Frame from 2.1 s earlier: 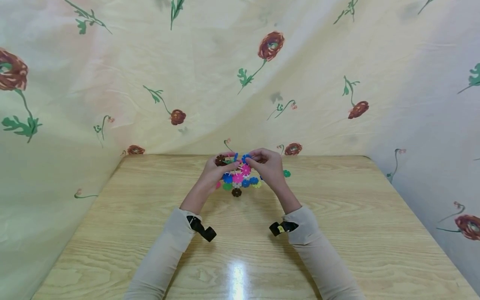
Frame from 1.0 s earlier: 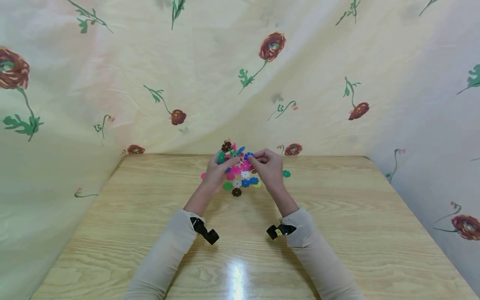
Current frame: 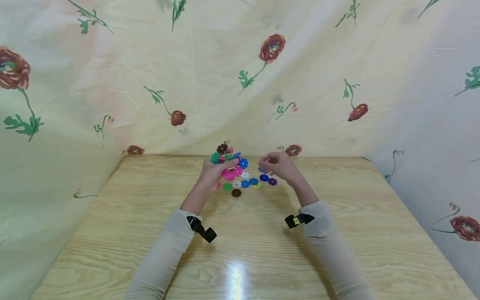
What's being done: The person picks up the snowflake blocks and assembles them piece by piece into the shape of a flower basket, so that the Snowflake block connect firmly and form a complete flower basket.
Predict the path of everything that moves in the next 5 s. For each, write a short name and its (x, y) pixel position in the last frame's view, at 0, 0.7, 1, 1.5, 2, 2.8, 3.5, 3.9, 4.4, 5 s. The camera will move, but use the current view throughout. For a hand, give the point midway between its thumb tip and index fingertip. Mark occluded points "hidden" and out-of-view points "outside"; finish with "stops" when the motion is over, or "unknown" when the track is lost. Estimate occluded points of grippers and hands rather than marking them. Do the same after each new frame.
blue snowflake block: (243, 163) (244, 165) (245, 166) (245, 166) (245, 166) (245, 168) (245, 171) (245, 171) (246, 173) (245, 166)
purple snowflake block: (272, 182) (272, 182) (272, 182) (272, 182) (267, 178) (247, 156) (247, 160) (246, 160) (247, 162) (249, 157)
right hand: (267, 163) (279, 181) (279, 182) (280, 183) (276, 176) (258, 154) (257, 157) (255, 158) (257, 159) (258, 155)

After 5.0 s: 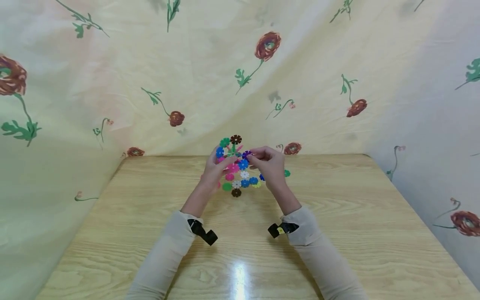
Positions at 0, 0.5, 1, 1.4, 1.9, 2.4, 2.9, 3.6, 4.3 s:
blue snowflake block: (243, 165) (228, 170) (227, 171) (227, 171) (228, 172) stops
purple snowflake block: (247, 156) (236, 163) (236, 165) (235, 165) (237, 166) stops
dark blue snowflake block: (263, 177) (263, 177) (263, 177) (263, 177) (263, 177) (264, 176) (263, 179) (248, 155) (242, 157)
right hand: (256, 154) (246, 163) (252, 160) (265, 161) (271, 173) (272, 178) (271, 178) (257, 154) (251, 156)

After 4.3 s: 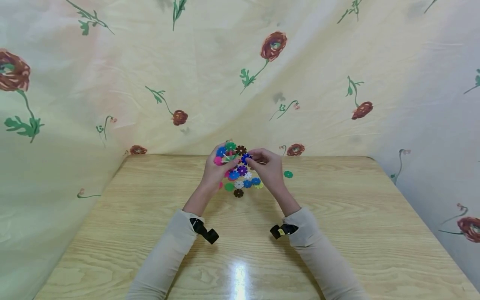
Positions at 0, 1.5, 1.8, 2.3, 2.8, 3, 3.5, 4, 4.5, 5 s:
multicolored snowflake block assembly: (231, 160) (233, 160) (235, 162) (241, 154) (240, 156) (240, 158) (238, 158) (237, 161) (234, 159) (233, 158)
blue snowflake block: (234, 175) hidden hidden (253, 156) (256, 155) (254, 156) (252, 155) (251, 157) (248, 155) (246, 153)
dark blue snowflake block: (246, 158) hidden hidden hidden hidden hidden (240, 173) (240, 175) (238, 172) (237, 172)
right hand: (255, 157) (239, 170) (240, 169) (249, 159) (252, 160) (251, 159) (254, 157) (256, 158) (264, 157) (265, 175)

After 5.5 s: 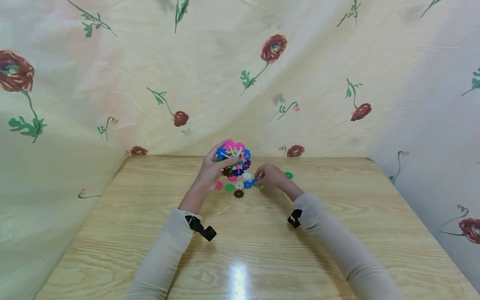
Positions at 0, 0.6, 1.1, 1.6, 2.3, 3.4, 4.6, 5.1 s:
blue snowflake block: (254, 182) (256, 182) (257, 157) (254, 151) (248, 153) (248, 153) (245, 154) (246, 156)
right hand: (263, 182) (264, 180) (264, 155) (262, 149) (257, 151) (258, 150) (265, 178) (264, 187)

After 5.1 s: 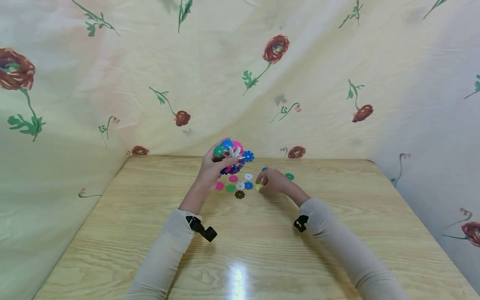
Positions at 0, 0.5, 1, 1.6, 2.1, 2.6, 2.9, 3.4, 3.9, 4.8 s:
multicolored snowflake block assembly: (231, 157) (233, 157) (235, 160) (237, 162) (237, 163) (237, 163) (238, 164) (239, 163) (236, 154) (232, 157)
blue snowflake block: (248, 156) (250, 158) (252, 163) (254, 166) (254, 167) (254, 168) (255, 167) (256, 169) (255, 164) (249, 166)
yellow snowflake block: (259, 186) (260, 185) (259, 153) (253, 154) (250, 156) (250, 157) (251, 157) (252, 158) (256, 151) (252, 154)
left hand: (241, 148) (242, 149) (246, 151) (247, 153) (249, 154) (249, 154) (249, 154) (250, 156) (249, 150) (243, 148)
right hand: (266, 188) (266, 183) (267, 151) (260, 152) (258, 154) (257, 156) (258, 156) (257, 157) (263, 150) (283, 155)

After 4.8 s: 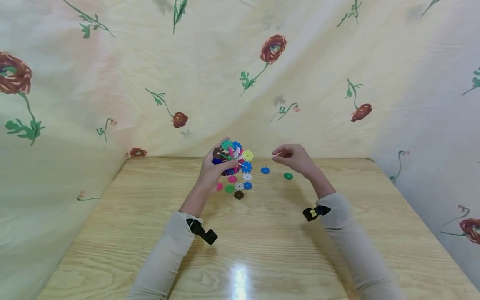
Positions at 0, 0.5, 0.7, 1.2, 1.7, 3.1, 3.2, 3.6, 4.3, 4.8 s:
blue snowflake block: (247, 167) (247, 168) (248, 168) (248, 168) (248, 169) (249, 177) (249, 177) (247, 177) (242, 174) (238, 171)
yellow snowflake block: (248, 155) (249, 156) (249, 156) (250, 157) (249, 157) (254, 167) (253, 167) (252, 167) (249, 164) (245, 161)
green snowflake block: (288, 176) (288, 176) (287, 176) (285, 176) (270, 164) (245, 154) (244, 154) stops
right hand: (281, 156) (294, 170) (295, 173) (293, 177) (278, 162) (257, 154) (256, 154) (256, 152) (255, 151) (261, 146)

